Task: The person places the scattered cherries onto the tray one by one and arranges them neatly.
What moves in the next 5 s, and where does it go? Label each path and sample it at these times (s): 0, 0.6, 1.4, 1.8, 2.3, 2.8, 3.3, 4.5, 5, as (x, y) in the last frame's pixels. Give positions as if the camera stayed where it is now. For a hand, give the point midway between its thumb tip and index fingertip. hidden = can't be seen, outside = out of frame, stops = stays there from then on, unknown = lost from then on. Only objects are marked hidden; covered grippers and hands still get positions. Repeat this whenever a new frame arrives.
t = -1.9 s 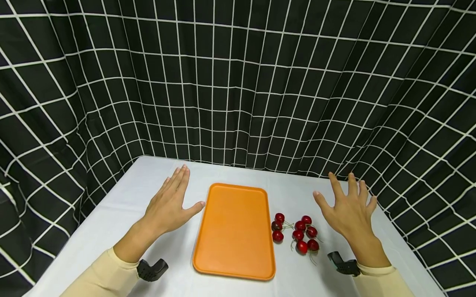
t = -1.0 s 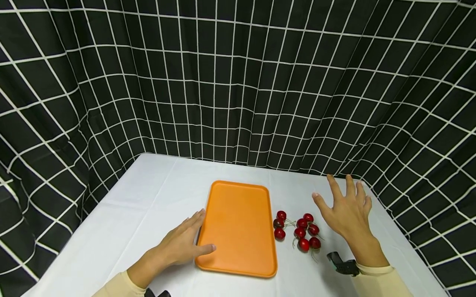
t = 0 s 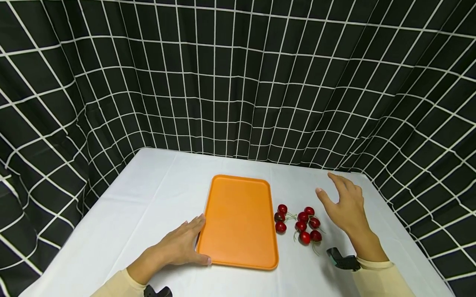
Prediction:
red cherry: (315, 223) (315, 223) (315, 223) (315, 223) (315, 223) (314, 222) (320, 219) (262, 173) (236, 172)
right hand: (330, 183) (335, 188) (335, 216) (329, 227) (326, 231) (328, 227) (333, 223) (276, 178) (249, 176)

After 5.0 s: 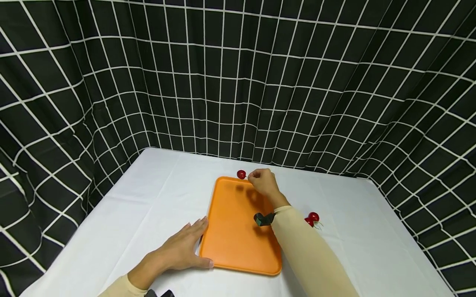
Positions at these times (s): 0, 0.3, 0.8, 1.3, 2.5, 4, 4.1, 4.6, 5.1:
red cherry: (241, 174) (233, 177) (226, 182) (224, 181) stops
right hand: (254, 179) (246, 182) (239, 184) (237, 184) (234, 184) (341, 190) (342, 194) (333, 213) (325, 220)

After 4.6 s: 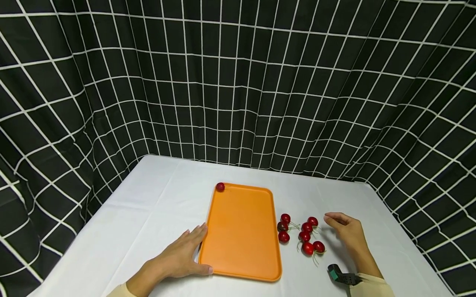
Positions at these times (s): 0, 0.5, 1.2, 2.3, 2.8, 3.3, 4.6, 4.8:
red cherry: (306, 228) (306, 228) (306, 227) (305, 199) (281, 182) (257, 176) (221, 190) (220, 192)
right hand: (331, 216) (324, 223) (320, 228) (318, 202) (294, 185) (270, 179) (233, 192) (231, 193)

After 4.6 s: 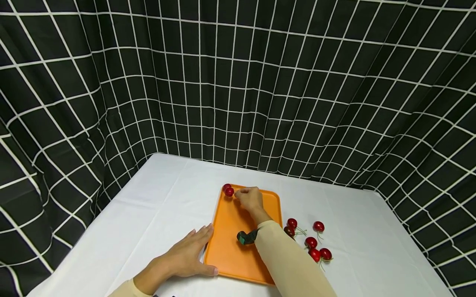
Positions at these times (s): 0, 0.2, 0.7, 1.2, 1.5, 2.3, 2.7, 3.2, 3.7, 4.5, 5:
right hand: (240, 194) (238, 195) (237, 196) (236, 197) (237, 196) (274, 181) (320, 182) (340, 202) (333, 219) (324, 231) (329, 232)

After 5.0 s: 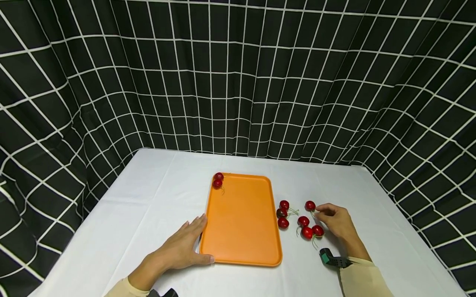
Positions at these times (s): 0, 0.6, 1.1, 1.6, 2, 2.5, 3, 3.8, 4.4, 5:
red cherry: (310, 206) (309, 206) (309, 207) (307, 191) (289, 176) (257, 170) (228, 175) (216, 186) (214, 192) (214, 192)
right hand: (320, 212) (323, 212) (322, 212) (319, 196) (303, 181) (269, 174) (240, 179) (228, 189) stops

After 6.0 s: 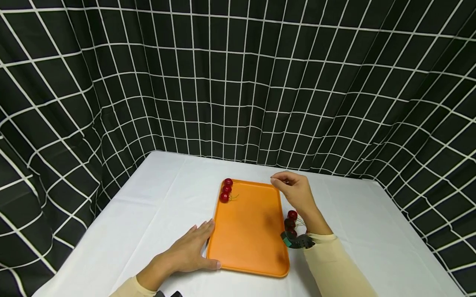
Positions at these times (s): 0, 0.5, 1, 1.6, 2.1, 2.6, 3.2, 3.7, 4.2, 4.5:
red cherry: (326, 243) (326, 243) (326, 243) (326, 243) (326, 243) (328, 242) (330, 237) (335, 227) (318, 204) (298, 189)
right hand: (277, 181) (328, 198) (341, 227) (331, 247) (331, 253) (332, 255) (341, 245) (351, 232) (333, 208) (312, 193)

